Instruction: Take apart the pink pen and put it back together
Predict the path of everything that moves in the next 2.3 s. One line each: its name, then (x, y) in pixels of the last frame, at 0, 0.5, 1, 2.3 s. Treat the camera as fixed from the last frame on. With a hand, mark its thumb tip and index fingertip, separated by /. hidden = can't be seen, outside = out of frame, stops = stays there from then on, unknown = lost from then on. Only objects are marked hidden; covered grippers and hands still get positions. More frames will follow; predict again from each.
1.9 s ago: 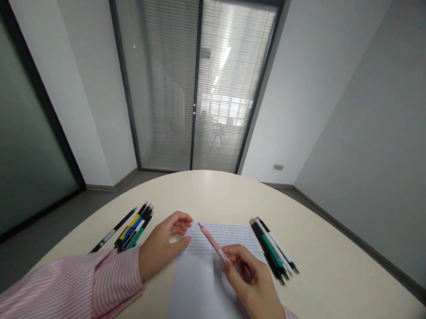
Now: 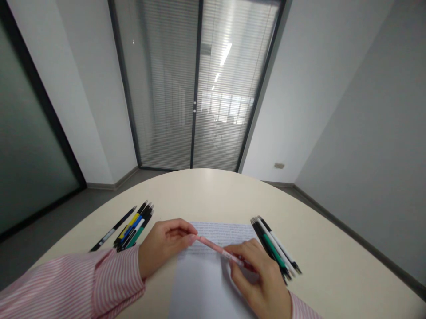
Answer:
small pink pen tip cone: (196, 237) (198, 242) (198, 242) (198, 245)
right hand: (234, 260)/(224, 259) (233, 253)/(230, 258) (229, 256)/(230, 261) (233, 249)/(233, 275)

